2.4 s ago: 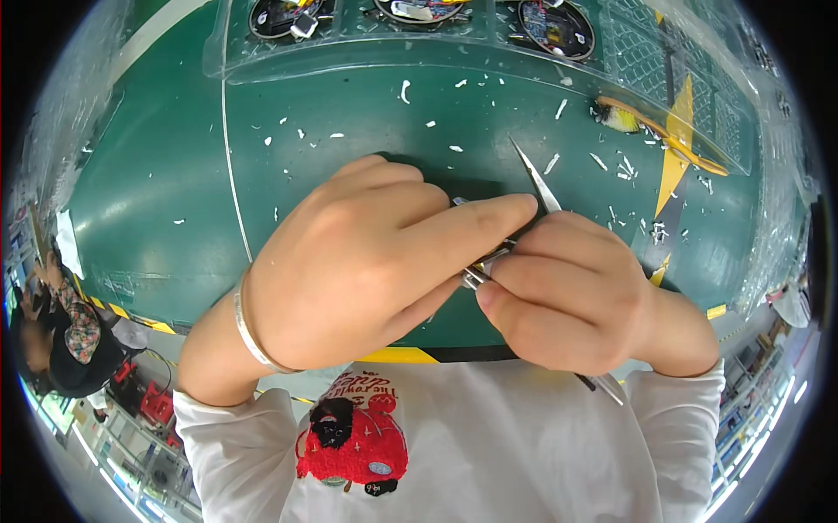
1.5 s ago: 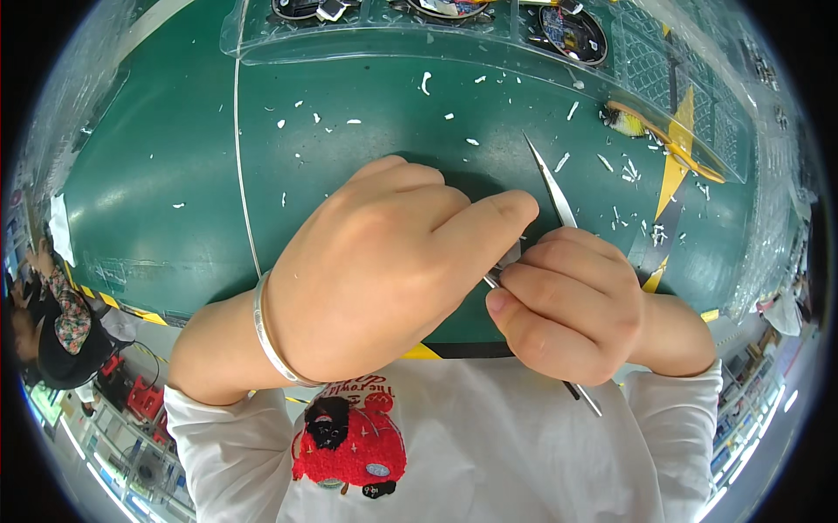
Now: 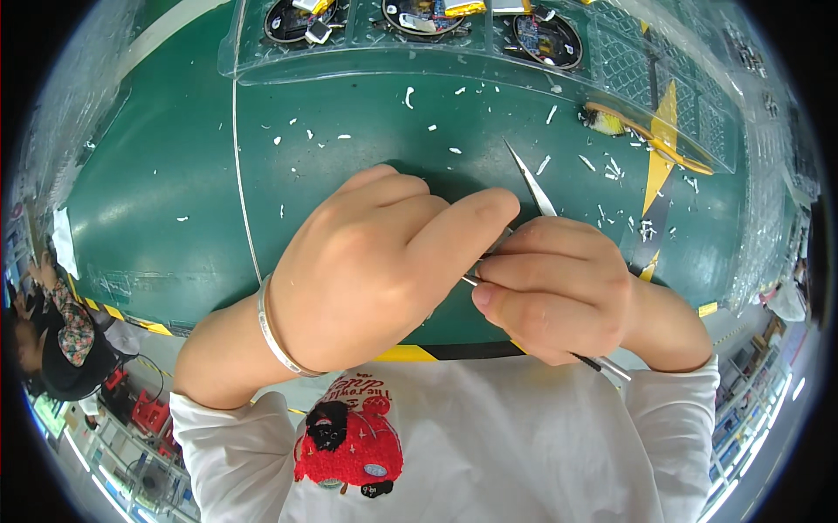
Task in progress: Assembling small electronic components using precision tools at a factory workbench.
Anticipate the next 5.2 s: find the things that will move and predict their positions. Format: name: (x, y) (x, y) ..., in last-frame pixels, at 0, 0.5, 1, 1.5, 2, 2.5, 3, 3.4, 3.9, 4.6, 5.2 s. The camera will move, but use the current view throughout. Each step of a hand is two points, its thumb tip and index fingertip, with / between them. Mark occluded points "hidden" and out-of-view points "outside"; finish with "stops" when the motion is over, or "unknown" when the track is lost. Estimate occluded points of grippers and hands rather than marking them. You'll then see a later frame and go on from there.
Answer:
round smartwatch case with battery: (492, 243) (465, 228) (496, 224) (497, 222) (487, 224) (475, 228) hidden hidden hidden (479, 217) (481, 211)
silver utility knife: (543, 327) (557, 300) (563, 293) (564, 290) (539, 324) (535, 298) (565, 280) (572, 273) (569, 280) (553, 299) (559, 292)
left hand: (425, 265)/(497, 209) (437, 267)/(477, 194) (430, 259)/(476, 200) (430, 252)/(477, 199) (433, 256)/(477, 198) (441, 250)/(454, 212) (446, 253)/(478, 214) (447, 248)/(480, 211) (448, 249)/(477, 212) (451, 239)/(475, 193) (449, 232)/(464, 195)
right hand: (492, 288)/(499, 293) (505, 258)/(498, 256) (509, 267)/(498, 264) (509, 252)/(510, 254) (491, 268)/(494, 273) (491, 273)/(490, 272) (503, 262)/(506, 263) (515, 248)/(515, 251) (505, 248)/(509, 255) (509, 251)/(502, 251) (507, 252)/(501, 250)

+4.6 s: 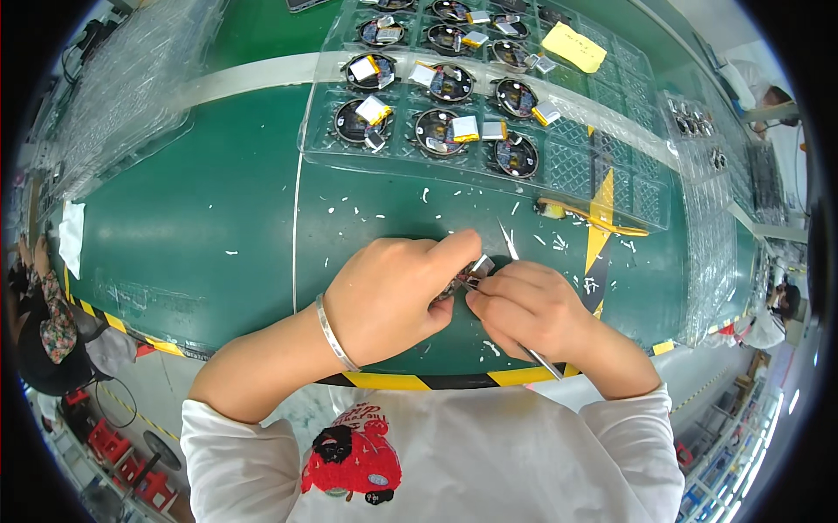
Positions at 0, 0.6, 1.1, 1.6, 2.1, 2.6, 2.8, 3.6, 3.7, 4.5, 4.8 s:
round smartwatch case with battery: (463, 277) (466, 272) (464, 280) (463, 270) (405, 247) (408, 236) (406, 242) (400, 272) (399, 271) (397, 265) (415, 278)
silver utility knife: (517, 335) (522, 329) (522, 347) (520, 333) (532, 281) (516, 267) (512, 272) (508, 279) (508, 280) (475, 265) (470, 281)
left hand: (443, 293)/(462, 260) (443, 288)/(456, 260) (447, 296)/(477, 259) (443, 288)/(475, 250) (404, 276)/(413, 220) (403, 284)/(432, 255) (400, 300)/(436, 257) (377, 294)/(412, 264) (376, 294)/(402, 262) (381, 286)/(401, 250) (406, 299)/(419, 264)
right hand: (484, 303)/(479, 301) (483, 304)/(479, 300) (476, 320)/(476, 316) (486, 313)/(482, 302) (508, 266)/(504, 261) (491, 262)/(488, 247) (487, 265)/(490, 251) (478, 278)/(502, 278) (476, 277)/(500, 276) (455, 271)/(470, 263) (448, 285)/(472, 275)

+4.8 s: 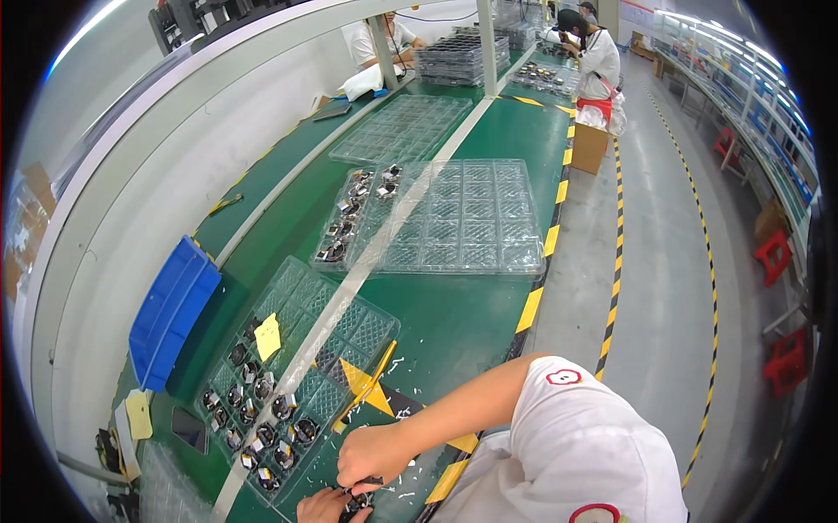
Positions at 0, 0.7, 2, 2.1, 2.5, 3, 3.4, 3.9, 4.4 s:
round smartwatch case with battery: (356, 501) (364, 500) (358, 488) (358, 486) (367, 487) (367, 486) (372, 484) stops
silver utility knife: (368, 480) (380, 477) (368, 438) (367, 425) (371, 456) (367, 460) (368, 456) (377, 452) (380, 457)
left hand: (367, 510)/(347, 496) (375, 507)/(355, 490) (384, 503)/(344, 493) (387, 502)/(332, 470) (380, 500)/(349, 474) (378, 497)/(351, 473) (381, 496)/(359, 473) stops
right hand: (360, 492)/(365, 477) (367, 490)/(370, 475) (348, 463)/(348, 460) (350, 453)/(352, 451) (363, 478)/(363, 472) (361, 481)/(360, 477) (361, 479)/(362, 474) (369, 470)/(370, 469) (368, 468)/(371, 464)

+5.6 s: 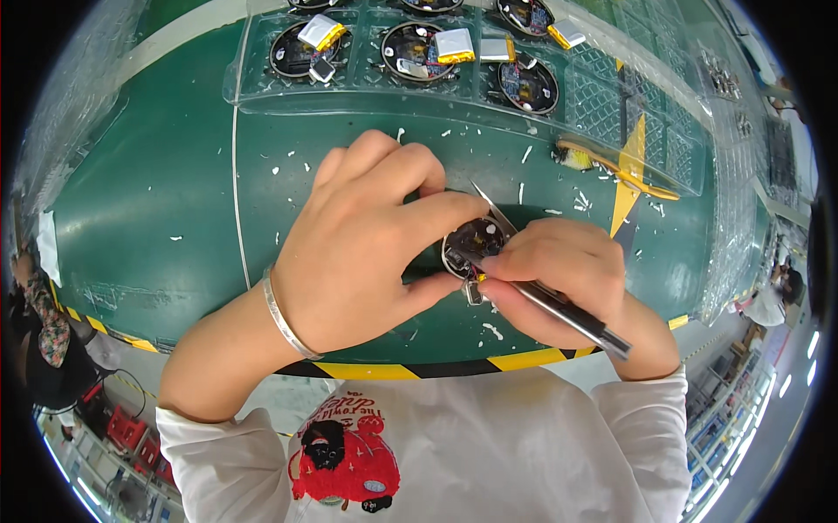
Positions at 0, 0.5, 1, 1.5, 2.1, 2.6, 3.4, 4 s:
round smartwatch case with battery: (474, 248) (473, 247) (473, 245) (473, 244) (473, 243) (472, 243) (468, 229) (467, 231)
silver utility knife: (547, 302) (558, 283) (549, 307) (555, 290) (543, 303) (554, 292) (536, 308) (521, 324)
left hand: (437, 279)/(472, 209) (437, 276)/(469, 210) (434, 273)/(466, 208) (439, 272)/(468, 207) (437, 274)/(470, 209) (437, 274)/(466, 208) (436, 260)/(467, 204) (438, 259)/(468, 201)
right hand: (487, 283)/(493, 269) (487, 278)/(500, 269) (481, 280)/(497, 277) (487, 272)/(507, 269) (480, 285)/(500, 278) (484, 278)/(505, 271) (491, 287)/(494, 267) (482, 285)/(487, 286)

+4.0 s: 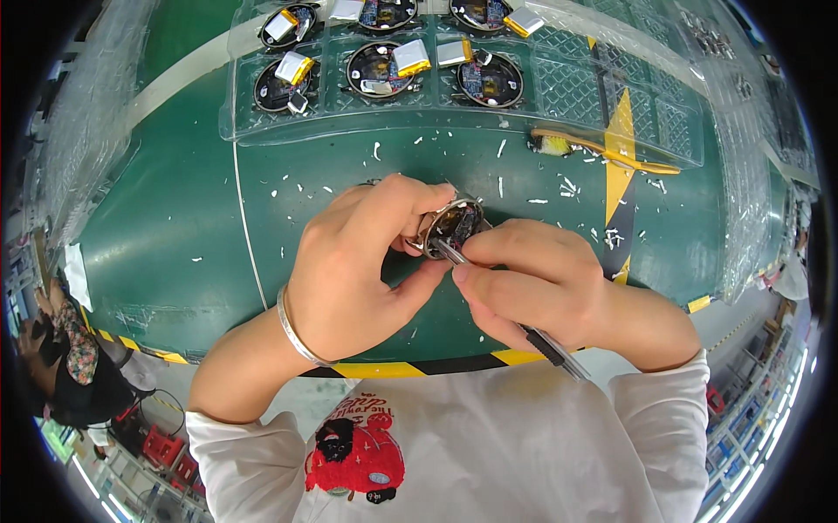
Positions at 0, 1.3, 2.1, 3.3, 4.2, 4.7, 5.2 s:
round smartwatch case with battery: (452, 229) (451, 235) (404, 235) (427, 246) (424, 241) (436, 244) (439, 240)
silver utility knife: (513, 315) (553, 254) (547, 263) (516, 285) (518, 285) (522, 306) (501, 310)
left hand: (431, 259)/(445, 201) (424, 261)/(439, 202) (399, 290)/(420, 198) (421, 275)/(431, 210) (420, 276)/(425, 212) (436, 265)/(421, 226) (435, 259)/(427, 221)
right hand: (473, 280)/(474, 280) (491, 264)/(491, 245) (517, 249)/(511, 220) (481, 262)/(468, 254) (477, 250)/(467, 247) (479, 278)/(472, 274) (463, 273)/(466, 270)

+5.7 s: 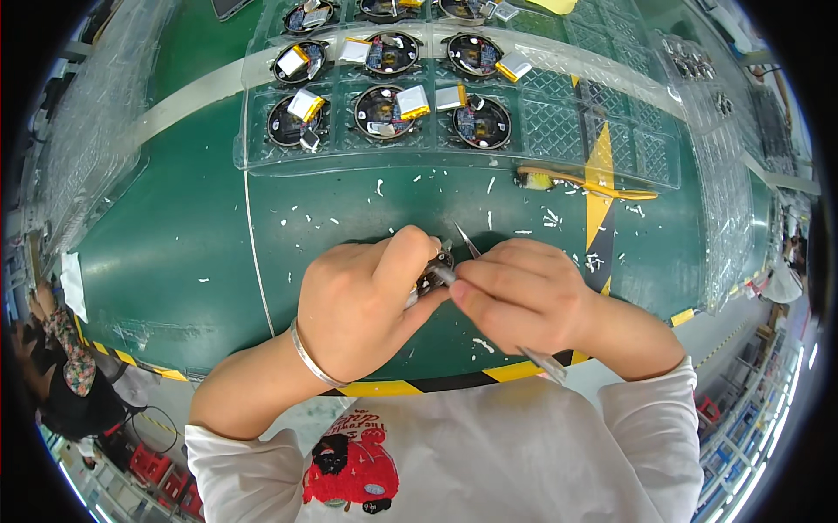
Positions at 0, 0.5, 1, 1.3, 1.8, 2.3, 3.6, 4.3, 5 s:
round smartwatch case with battery: (433, 272) (436, 268) (399, 266) (405, 260) (420, 265) (420, 265) (394, 259) (415, 312) (477, 309)
silver utility knife: (500, 327) (528, 310) (483, 303) (495, 272) (501, 252) (510, 231) (518, 253) (506, 293) (589, 279)
left hand: (431, 288)/(429, 251) (433, 286)/(430, 246) (421, 279)/(399, 237) (412, 280)/(399, 227) (385, 267)/(376, 268) (313, 217)/(314, 216) (397, 281)/(373, 233) (418, 322)/(433, 246) (445, 323)/(490, 283)
right hand: (463, 291)/(472, 291) (474, 285)/(474, 281) (446, 290)/(452, 283) (450, 287)/(446, 273) (450, 278)/(445, 261) (460, 241)/(464, 228) (462, 246)/(463, 230) (444, 304)/(446, 287) (535, 269)/(535, 244)

